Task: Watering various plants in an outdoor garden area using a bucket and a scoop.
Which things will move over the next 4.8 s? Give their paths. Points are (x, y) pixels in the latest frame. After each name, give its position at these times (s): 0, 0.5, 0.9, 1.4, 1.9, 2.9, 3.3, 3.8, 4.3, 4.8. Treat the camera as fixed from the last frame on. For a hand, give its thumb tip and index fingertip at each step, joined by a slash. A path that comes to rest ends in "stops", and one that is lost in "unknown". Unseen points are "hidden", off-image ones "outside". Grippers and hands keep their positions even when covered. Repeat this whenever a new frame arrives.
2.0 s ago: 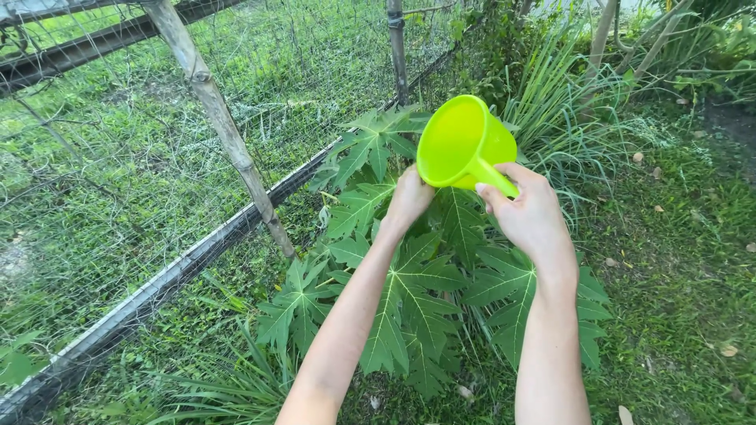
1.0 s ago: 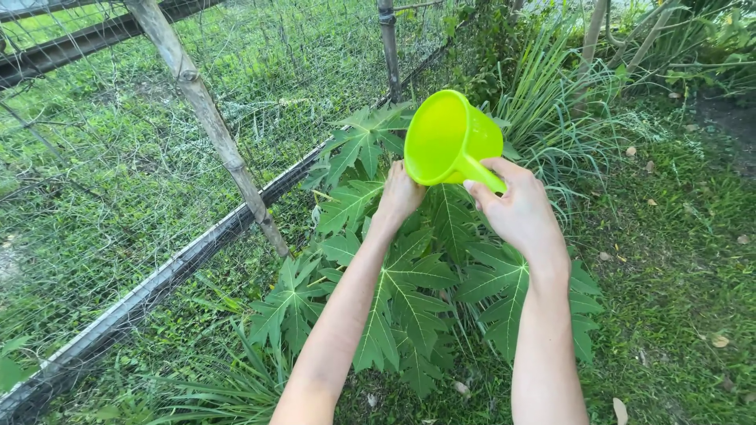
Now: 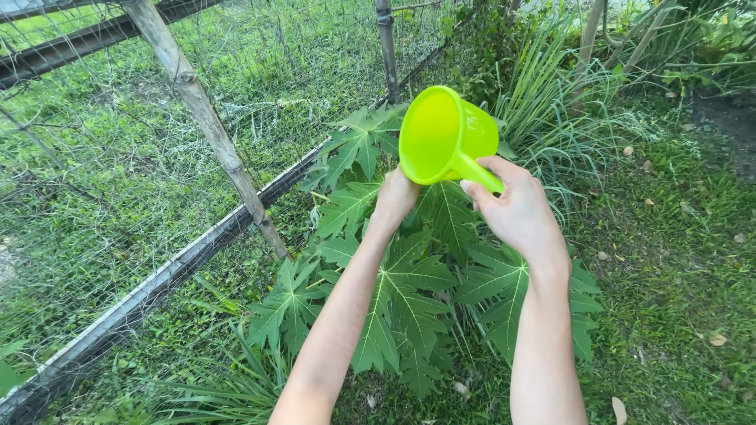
lime green plastic water scoop: (446, 137) (446, 134) (446, 133) (459, 133) (457, 146) (588, 319) outside hidden hidden hidden
left hand: (416, 176)/(418, 171) (411, 176)/(418, 188) (408, 174)/(405, 177) (426, 177)/(431, 181) (423, 189)/(414, 177) (509, 296)/(531, 295) outside unknown
right hand: (466, 187)/(476, 163) (466, 182)/(475, 162) (467, 184)/(477, 159) (480, 187)/(489, 164) (475, 199)/(485, 172) outside/(584, 414) outside unknown

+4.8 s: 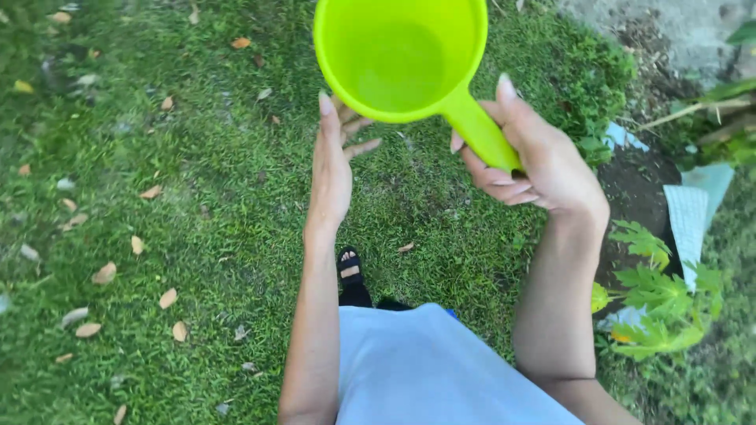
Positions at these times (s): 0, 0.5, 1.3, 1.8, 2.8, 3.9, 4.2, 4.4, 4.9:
lime green plastic water scoop: (403, 45) outside outside outside outside outside outside outside outside
left hand: (321, 107)/(357, 88) outside outside outside outside outside outside outside outside
right hand: (508, 83)/(459, 149) outside/(588, 27) outside outside outside outside outside outside outside

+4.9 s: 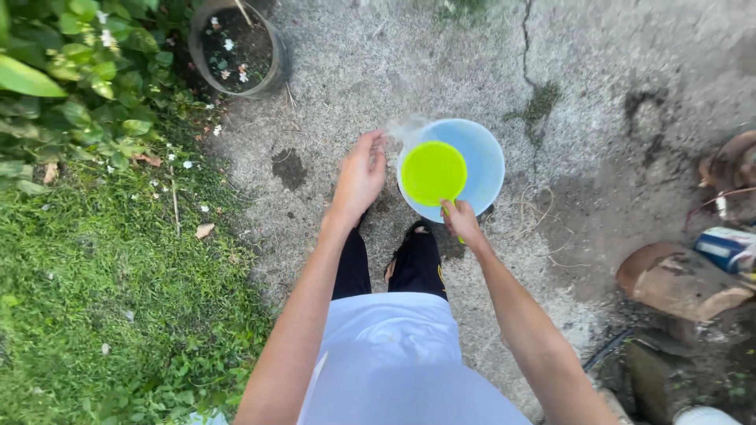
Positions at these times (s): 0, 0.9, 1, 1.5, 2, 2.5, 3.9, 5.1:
lime green plastic water scoop: (433, 174) hidden hidden hidden hidden hidden outside outside

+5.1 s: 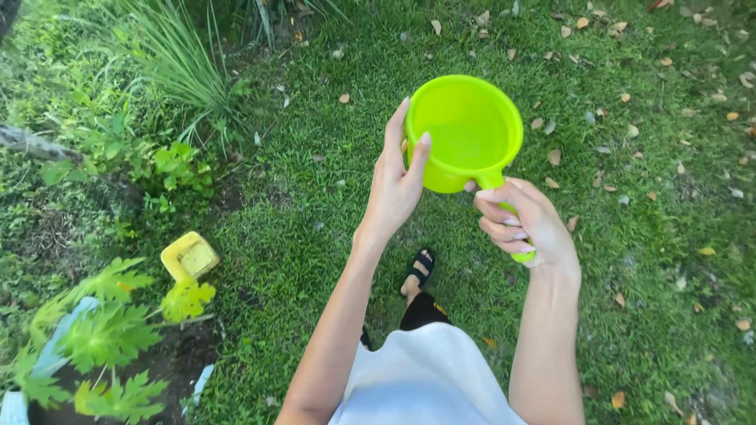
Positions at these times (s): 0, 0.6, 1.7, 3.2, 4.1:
lime green plastic water scoop: (463, 133) outside outside outside outside
left hand: (424, 139)/(406, 100) outside outside outside outside
right hand: (487, 193)/(472, 193) (566, 19)/(553, 24) outside outside outside

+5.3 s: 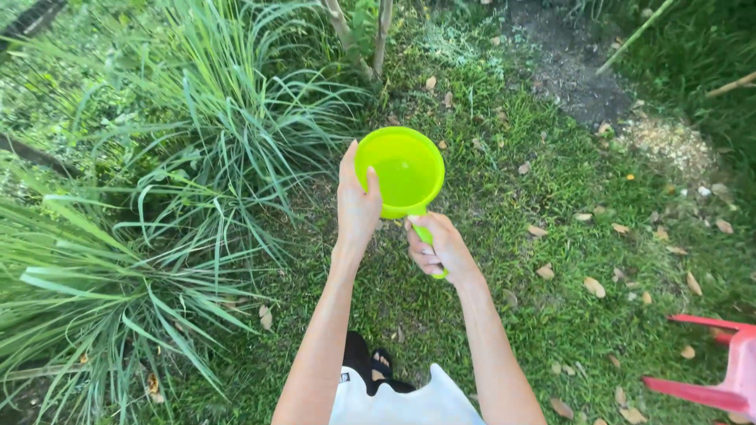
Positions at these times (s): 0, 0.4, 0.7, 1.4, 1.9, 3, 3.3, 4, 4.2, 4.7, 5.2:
lime green plastic water scoop: (399, 172) (403, 188) (400, 236) (383, 42) (383, 135) (393, 124) (274, 153) outside outside hidden hidden
left hand: (368, 169)/(352, 142) (372, 181)/(365, 163) (371, 233)/(371, 215) (368, 53)/(342, 28) (363, 151)/(341, 125) (368, 125)/(352, 110) (245, 144)/(244, 151) outside outside unknown
right hand: (414, 218)/(412, 231) (415, 227)/(413, 239) (404, 275)/(409, 286) (390, 67)/(387, 78) (389, 173)/(384, 187) (395, 133)/(398, 138) (274, 148)/(265, 175) outside outside unknown

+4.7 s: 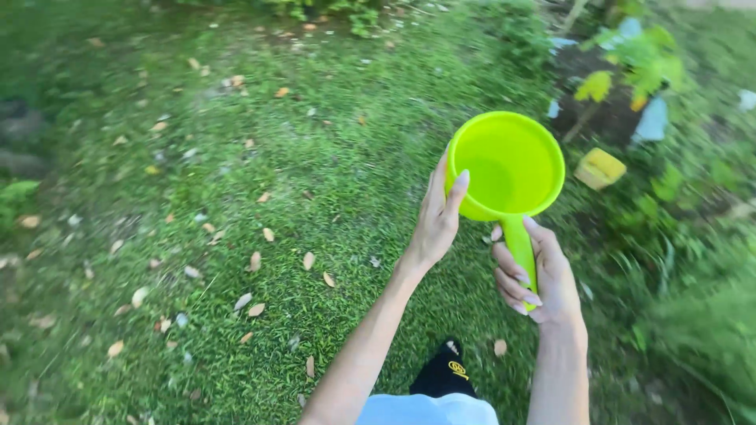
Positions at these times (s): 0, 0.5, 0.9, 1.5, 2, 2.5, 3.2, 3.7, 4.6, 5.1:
lime green plastic water scoop: (504, 169) (451, 38) outside outside outside outside outside outside outside outside
left hand: (462, 176)/(450, 147) (419, 59)/(399, 49) (407, 20)/(389, 18) outside outside outside outside outside outside outside
right hand: (533, 219)/(497, 239) (488, 60)/(470, 94) (462, 17)/(453, 44) outside outside outside outside outside outside outside

